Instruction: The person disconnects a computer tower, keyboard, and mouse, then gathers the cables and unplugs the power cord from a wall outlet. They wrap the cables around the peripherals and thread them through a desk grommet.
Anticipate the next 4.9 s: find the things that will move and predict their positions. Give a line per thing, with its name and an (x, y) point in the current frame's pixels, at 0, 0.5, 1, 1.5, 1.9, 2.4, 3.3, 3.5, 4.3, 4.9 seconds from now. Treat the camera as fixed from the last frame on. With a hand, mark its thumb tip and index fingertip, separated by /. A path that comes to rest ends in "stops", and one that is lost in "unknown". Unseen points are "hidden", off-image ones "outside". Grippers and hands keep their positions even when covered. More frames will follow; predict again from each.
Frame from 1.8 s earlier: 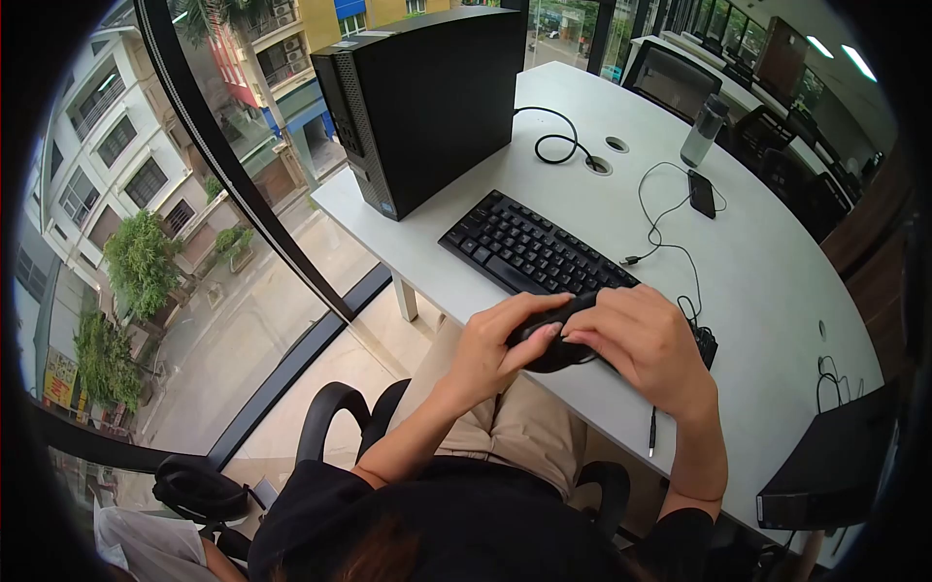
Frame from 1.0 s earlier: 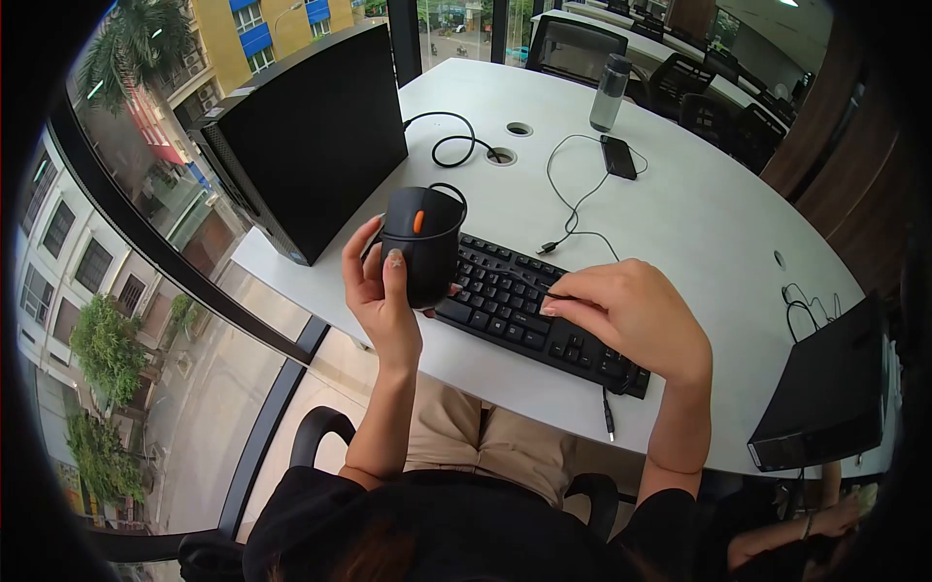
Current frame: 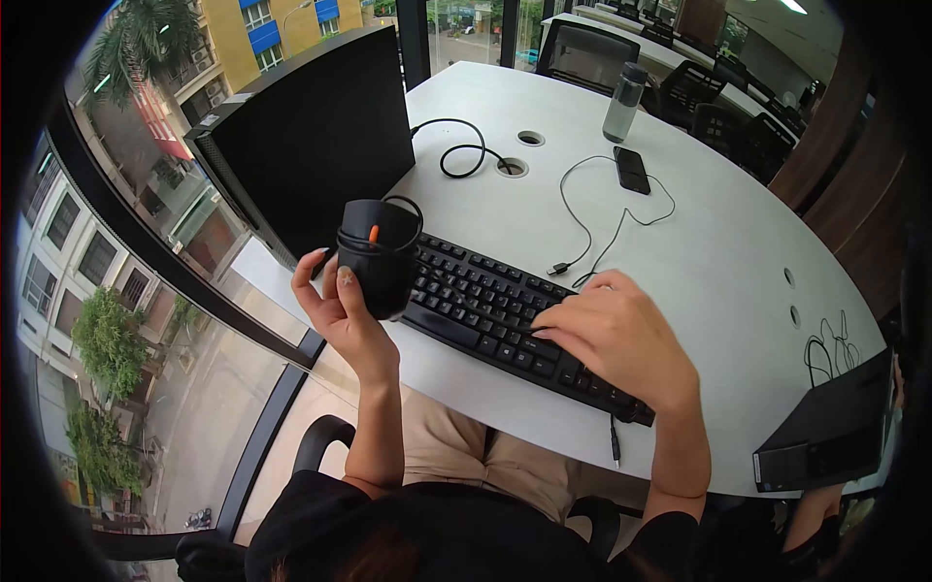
black wired mouse with orange wheel: (376, 256) (538, 355) (421, 262) (461, 272) (512, 411) (497, 274) (448, 263) (457, 250) (486, 251) (589, 412)
left hand: (334, 271)/(317, 250) (540, 377)/(523, 291) (364, 267)/(365, 236) (470, 284)/(419, 236) (456, 394)/(479, 286) (435, 266)/(431, 229) (417, 257)/(371, 224) (393, 241)/(361, 217) (431, 242)/(430, 190) (550, 321)/(525, 255)
right hand: (546, 335)/(545, 320) (594, 314)/(591, 300) (534, 300)/(530, 294) (537, 325)/(535, 306) (542, 351)/(547, 337) (558, 367)/(569, 357) (577, 350)/(579, 339) (591, 334)/(595, 332) (639, 325)/(647, 323) (642, 391)/(643, 371)

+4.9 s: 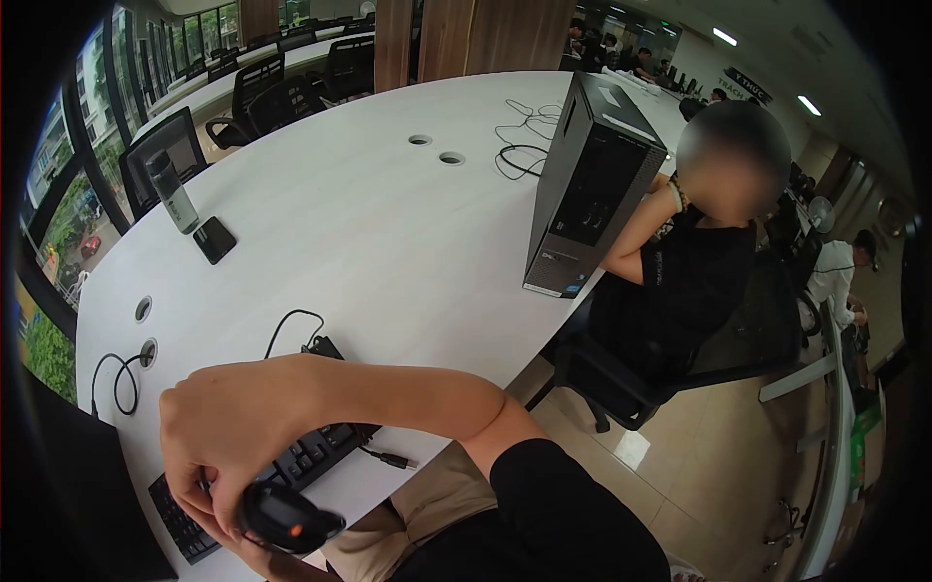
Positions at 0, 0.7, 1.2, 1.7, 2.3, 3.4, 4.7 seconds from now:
black wired mouse with orange wheel: (284, 519) (137, 492) (255, 531) (144, 505) (274, 523) (343, 367) (409, 323)
left hand: (204, 492)/(162, 462) (141, 512)/(128, 493) (210, 493)/(171, 466) (139, 542)/(136, 507) (271, 552)/(210, 506) (346, 398)/(305, 391) (285, 532)/(242, 505)
right hand: (234, 515)/(224, 496) (192, 454)/(203, 443) (190, 487)/(185, 478) (188, 462)/(188, 450) (213, 524)/(184, 513) (362, 389)/(353, 372) (423, 328)/(442, 286)

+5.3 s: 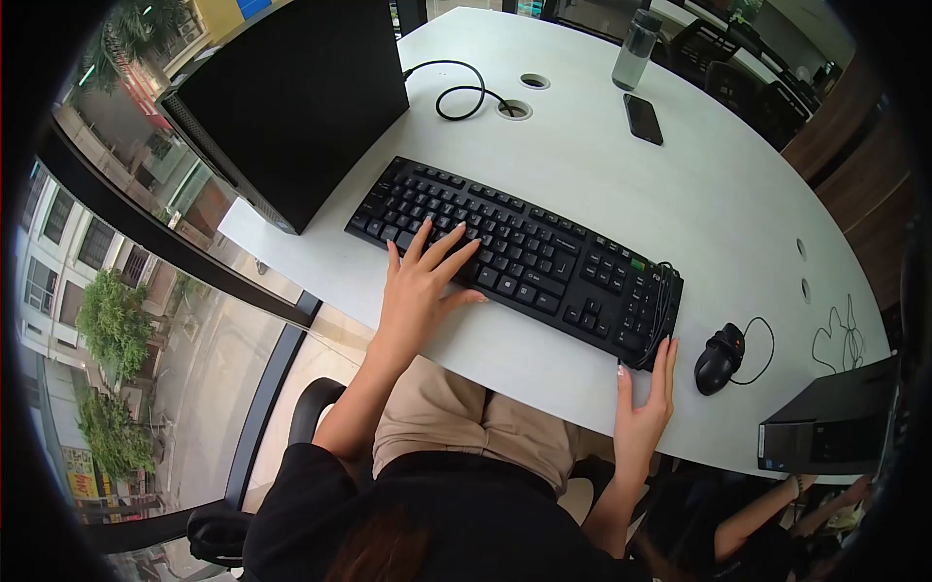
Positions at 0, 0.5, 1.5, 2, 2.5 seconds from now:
black keyboard: (517, 258) (524, 219) (484, 196) stops
black power cord: (462, 93) (462, 93) (453, 105) (456, 104) (504, 103)
left hand: (478, 296)/(475, 240) (477, 255)/(487, 207) (422, 288)/(423, 284) (422, 291)/(423, 282) (415, 299)/(419, 290)
right hand: (626, 370)/(669, 336) (606, 344)/(667, 297) (418, 83)/(407, 70) (408, 80)/(400, 73) (518, 29)/(525, 26)

